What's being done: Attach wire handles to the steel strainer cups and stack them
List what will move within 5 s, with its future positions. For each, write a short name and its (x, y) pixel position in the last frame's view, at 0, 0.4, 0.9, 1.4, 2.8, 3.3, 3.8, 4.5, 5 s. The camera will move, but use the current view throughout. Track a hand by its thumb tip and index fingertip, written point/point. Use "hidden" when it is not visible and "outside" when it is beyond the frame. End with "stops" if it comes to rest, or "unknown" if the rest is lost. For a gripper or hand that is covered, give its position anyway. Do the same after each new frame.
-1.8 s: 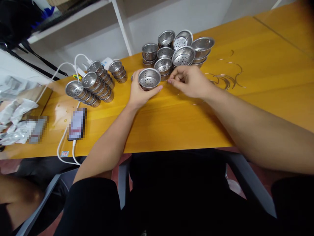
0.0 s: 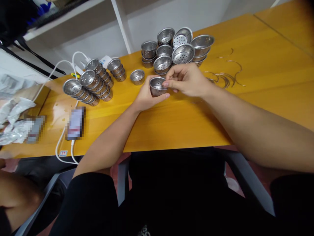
steel strainer cup: (158, 87) (158, 86) (156, 84) (154, 83) (161, 56) stops
steel strainer cup: (137, 77) (137, 77) (137, 77) (137, 77) (137, 77) (137, 77) (137, 77) (146, 81) (146, 78)
curved wire handle: hidden hidden hidden hidden hidden hidden hidden (191, 83) (180, 80)
left hand: (166, 97)/(160, 79) (165, 96)/(160, 78) (163, 94)/(157, 74) (164, 89)/(156, 73) (166, 62)/(154, 46) (152, 74)/(140, 54) (143, 87)/(128, 69) (155, 92)/(145, 76) (156, 86)/(145, 71)
right hand: (159, 86)/(166, 84) (158, 91)/(166, 87) (157, 85)/(160, 82) (159, 94)/(156, 89) (160, 98)/(165, 97) (162, 97)/(166, 96) (187, 85)/(188, 85) (200, 82)/(200, 86) (176, 77)/(171, 78)

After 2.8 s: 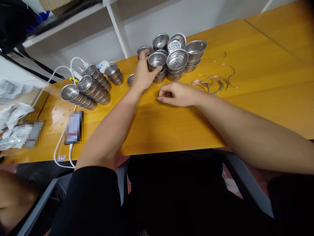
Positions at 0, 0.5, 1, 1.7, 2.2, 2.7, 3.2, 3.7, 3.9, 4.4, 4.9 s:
steel strainer cup: (131, 80) (131, 80) (134, 82) (141, 87) (141, 84) (144, 85) (153, 91) (155, 91) (154, 92) (151, 90) (152, 90)
curved wire handle: hidden hidden hidden (187, 86) (176, 84) (159, 78) (159, 81) (157, 84) (156, 85) (154, 88) (154, 87)
left hand: (162, 66)/(151, 50) (149, 78)/(137, 58) (141, 90)/(126, 73) (152, 95)/(142, 79) (153, 89)/(142, 75) (153, 92)/(144, 77) (164, 102)/(156, 82) (166, 101)/(157, 83) (166, 100)/(156, 84) (162, 100)/(155, 83) (161, 98)/(155, 83)
right hand: (157, 101)/(161, 100) (158, 100)/(162, 99) (183, 88)/(184, 88) (196, 85)/(196, 89) (172, 81)/(167, 81) (154, 79)/(159, 82) (156, 84)/(156, 86) (151, 82)/(153, 80) (152, 82)/(152, 84) (150, 92)/(159, 90) (151, 95)/(159, 90)

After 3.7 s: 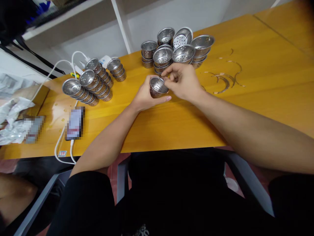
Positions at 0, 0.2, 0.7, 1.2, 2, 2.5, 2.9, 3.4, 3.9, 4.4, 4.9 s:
steel strainer cup: (159, 87) (158, 88) (155, 86) (156, 86) (153, 83) (144, 81) (142, 80) (142, 70) stops
steel strainer cup: (114, 64) (114, 64) (114, 64) (114, 64) (114, 64) (114, 64) (114, 64) (114, 64) (115, 66) (123, 69) (127, 71)
steel strainer cup: (118, 71) (118, 71) (118, 71) (118, 71) (118, 71) (118, 71) (118, 71) (119, 71) (121, 72) (128, 75) hidden
steel strainer cup: (121, 77) (121, 77) (121, 77) (121, 77) (121, 77) (121, 77) (121, 77) (122, 77) (123, 77) (131, 81) hidden
curved wire handle: (161, 80) (160, 81) (158, 83) (158, 83) (154, 82) hidden hidden hidden hidden hidden hidden
left hand: (169, 99)/(160, 79) (169, 98)/(160, 80) (165, 97)/(159, 79) (164, 95)/(159, 80) (160, 94)/(154, 76) (152, 88)/(138, 73) (145, 85)/(133, 75) (138, 76)/(128, 68) (133, 74)/(122, 67) (132, 70)/(123, 74) (137, 78)/(120, 68)
right hand: (155, 78)/(157, 76) (155, 78)/(155, 81) (155, 88)/(163, 87) (155, 91)/(163, 86) (159, 94)/(153, 89) (160, 92)/(155, 86) (159, 93)/(155, 89) (158, 94)/(155, 91) stops

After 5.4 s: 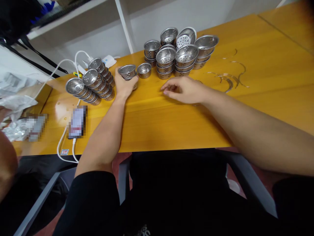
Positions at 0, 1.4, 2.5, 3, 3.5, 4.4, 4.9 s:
steel strainer cup: (127, 71) (166, 85) (169, 82) (174, 85) (176, 89) (180, 85) (192, 85)
steel strainer cup: hidden (159, 88) (159, 87) (155, 84) (161, 84) stops
steel strainer cup: hidden (156, 93) (151, 90) (146, 89) (149, 89) (146, 82) (145, 80)
left hand: (139, 75)/(125, 68) (168, 104)/(158, 68) (166, 103)/(160, 86) (160, 98)/(157, 79) (160, 98)/(157, 78) (154, 90)/(144, 65) (152, 88)/(142, 65)
right hand: (162, 95)/(160, 93) (153, 103)/(151, 74) (157, 98)/(156, 74) (165, 97)/(158, 79) (166, 99)/(163, 92) (172, 97)/(171, 77) (196, 79)/(193, 82)

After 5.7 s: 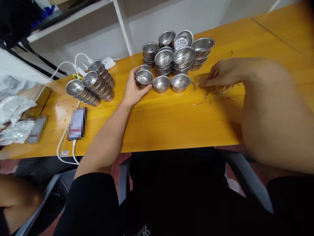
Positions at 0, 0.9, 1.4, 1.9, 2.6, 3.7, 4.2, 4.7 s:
steel strainer cup: (144, 78) (144, 78) (139, 75) (141, 77) (149, 80) (151, 81) (151, 82) (150, 80)
curved wire handle: hidden hidden (204, 70) (215, 57) (166, 67) (164, 69) stops
left hand: (153, 87)/(141, 68) (154, 88)/(143, 69) (151, 83)/(137, 64) (151, 86)/(138, 68) (158, 89)/(148, 70) (160, 89)/(150, 68) (161, 90)/(151, 72) (159, 89)/(149, 71)

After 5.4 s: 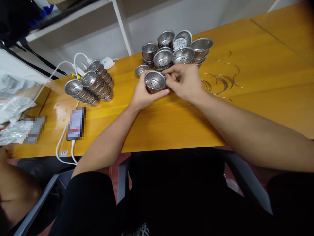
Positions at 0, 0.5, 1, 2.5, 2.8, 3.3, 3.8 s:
steel strainer cup: (155, 81) (157, 83) (155, 85) (152, 81) (138, 74) (132, 65) (139, 66)
curved wire handle: (163, 74) (161, 75) (158, 80) (152, 80) hidden hidden hidden
left hand: (165, 96)/(156, 71) (168, 95)/(157, 75) (164, 95)/(158, 78) (163, 90)/(153, 72) (148, 79)/(136, 66) (140, 69)/(128, 60) (146, 71)/(136, 63)
right hand: (156, 78)/(161, 78) (154, 79)/(159, 77) (162, 89)/(163, 85) (156, 95)/(151, 88) (163, 77)/(163, 72) (162, 83)/(160, 80) (161, 84)/(161, 82)

